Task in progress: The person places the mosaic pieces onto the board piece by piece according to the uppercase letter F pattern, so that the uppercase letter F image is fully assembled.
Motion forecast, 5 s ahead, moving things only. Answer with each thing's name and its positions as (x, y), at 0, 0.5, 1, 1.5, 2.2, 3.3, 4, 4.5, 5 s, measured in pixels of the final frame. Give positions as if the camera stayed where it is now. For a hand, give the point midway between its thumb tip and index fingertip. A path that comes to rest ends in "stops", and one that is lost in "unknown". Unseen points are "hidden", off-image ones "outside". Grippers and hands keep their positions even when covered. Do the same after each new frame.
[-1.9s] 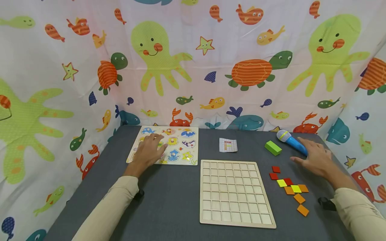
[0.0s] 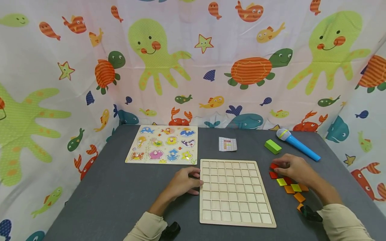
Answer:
red square mosaic tile: (274, 166) (257, 167) (242, 167) (230, 169) (222, 171) stops
right hand: (272, 166) (256, 166) (242, 167) (230, 169) (222, 170) (229, 168) (252, 167) (263, 169) (270, 172)

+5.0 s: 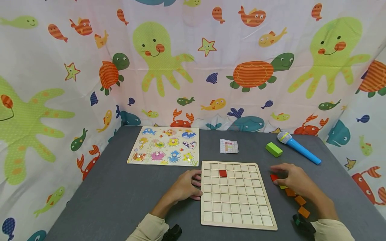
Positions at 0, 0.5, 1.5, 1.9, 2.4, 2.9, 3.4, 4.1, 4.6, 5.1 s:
red square mosaic tile: (274, 177) (274, 178) (262, 174) (252, 173) (241, 172) (235, 173) (231, 173) stops
right hand: (271, 174) (273, 176) (261, 174) (251, 172) (241, 171) (234, 173) (231, 172) (231, 173) (241, 171) (258, 170)

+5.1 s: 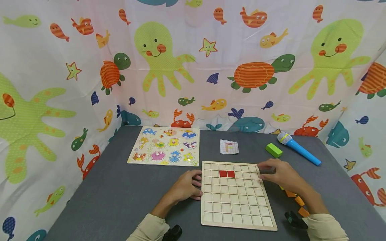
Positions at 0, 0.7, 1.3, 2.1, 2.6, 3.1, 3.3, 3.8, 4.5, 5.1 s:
red square mosaic tile: (290, 183) (290, 183) (290, 183) (290, 181) (284, 178) (270, 175) (264, 174) (253, 174) (242, 173) (238, 174)
right hand: (258, 171) (279, 175) (285, 178) (288, 179) (282, 178) (268, 175) (262, 175) (251, 173) (241, 173) (239, 173)

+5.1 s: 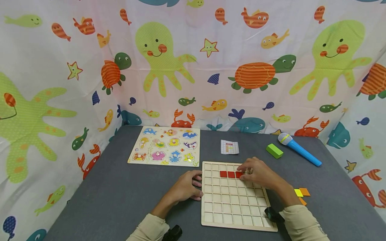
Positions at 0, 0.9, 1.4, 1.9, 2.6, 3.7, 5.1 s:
orange square mosaic tile: (305, 191) (305, 191) (305, 191) (305, 191) (305, 191) (304, 190) (249, 178)
right hand: (239, 174) (247, 174) (263, 176) (283, 181) (299, 187) (300, 188) (248, 177)

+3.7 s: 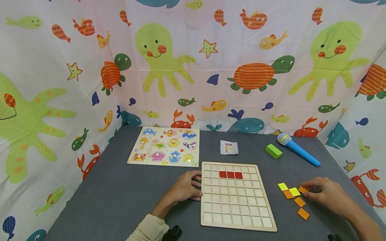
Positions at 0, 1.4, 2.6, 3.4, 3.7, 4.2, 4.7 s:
orange square mosaic tile: (303, 189) (248, 178) (224, 179) stops
right hand: (299, 188) (247, 177) (223, 179) (224, 181) (224, 181) (233, 179) (249, 180)

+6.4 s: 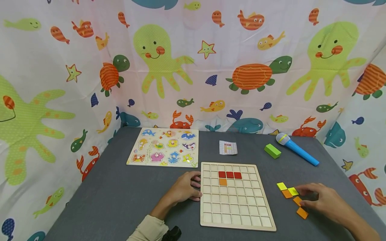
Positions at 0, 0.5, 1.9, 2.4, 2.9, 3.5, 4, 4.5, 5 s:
orange square mosaic tile: (298, 201) (299, 199) (265, 188) (244, 187) (233, 187) (224, 188) stops
right hand: (295, 194) (294, 194) (262, 188) (241, 186) (232, 187) (223, 188) (223, 189) (231, 187) (249, 187)

